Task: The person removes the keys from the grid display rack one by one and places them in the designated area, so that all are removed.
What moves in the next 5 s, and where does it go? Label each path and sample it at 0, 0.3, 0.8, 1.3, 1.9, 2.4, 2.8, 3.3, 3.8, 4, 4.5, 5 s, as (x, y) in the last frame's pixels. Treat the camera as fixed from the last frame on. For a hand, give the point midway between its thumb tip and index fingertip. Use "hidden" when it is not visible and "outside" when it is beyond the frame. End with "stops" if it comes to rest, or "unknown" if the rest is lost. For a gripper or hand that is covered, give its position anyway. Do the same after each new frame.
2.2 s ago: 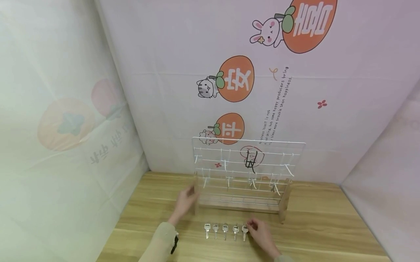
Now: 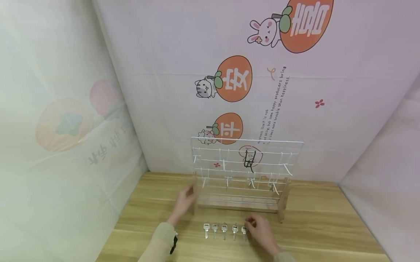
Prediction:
silver key with ring: (227, 183) (227, 183) (227, 183) (227, 183) (227, 183) (228, 183) (227, 186) (225, 190) (226, 191) (226, 192) (228, 194) (234, 202)
right hand: (249, 223) (248, 217) (243, 203) (238, 193) (235, 185) (233, 183) (232, 184) (233, 187) (232, 188) (233, 189) (235, 192) (241, 199)

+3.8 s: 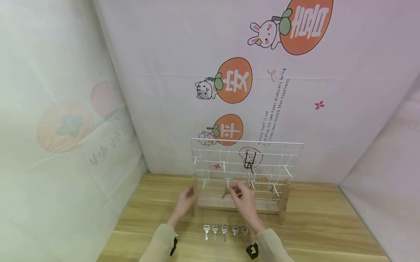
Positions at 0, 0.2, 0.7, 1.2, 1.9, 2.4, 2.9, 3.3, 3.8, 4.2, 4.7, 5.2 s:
silver key with ring: (226, 192) (226, 193) (228, 195) (235, 203) (247, 220) (253, 231) stops
right hand: (233, 189) (233, 190) (235, 193) (242, 200) (254, 216) (259, 225) (258, 228) (257, 228) (256, 229) (257, 229) (256, 229) (257, 222)

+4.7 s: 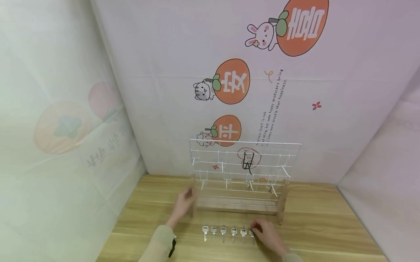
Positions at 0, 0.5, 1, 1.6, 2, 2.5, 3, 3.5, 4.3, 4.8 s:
silver key with ring: (247, 186) (247, 186) (247, 186) (247, 186) (248, 185) (248, 190) (249, 195) (248, 196) (250, 207) (256, 217)
right hand: (255, 229) (256, 223) (257, 203) (257, 188) (256, 187) (256, 189) (256, 191) (256, 192) (259, 201) (263, 213)

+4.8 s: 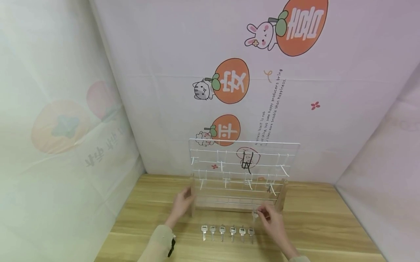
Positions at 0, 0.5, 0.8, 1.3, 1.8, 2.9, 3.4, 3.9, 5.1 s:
silver key with ring: (255, 216) (259, 226) (260, 230) (260, 233) stops
right hand: (262, 212) (265, 222) (266, 225) (265, 228) (265, 229) (265, 230) (266, 228) (272, 215) (278, 191)

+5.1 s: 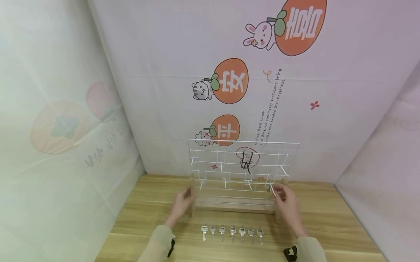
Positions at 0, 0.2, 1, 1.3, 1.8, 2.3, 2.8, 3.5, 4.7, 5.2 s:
silver key with ring: (268, 188) (268, 189) (268, 191) (268, 193) (269, 195) (269, 197) (271, 200) (272, 209) (270, 230) (269, 233)
right hand: (278, 190) (278, 190) (277, 189) (277, 191) (277, 193) (277, 195) (279, 198) (280, 208) (277, 226) (277, 228)

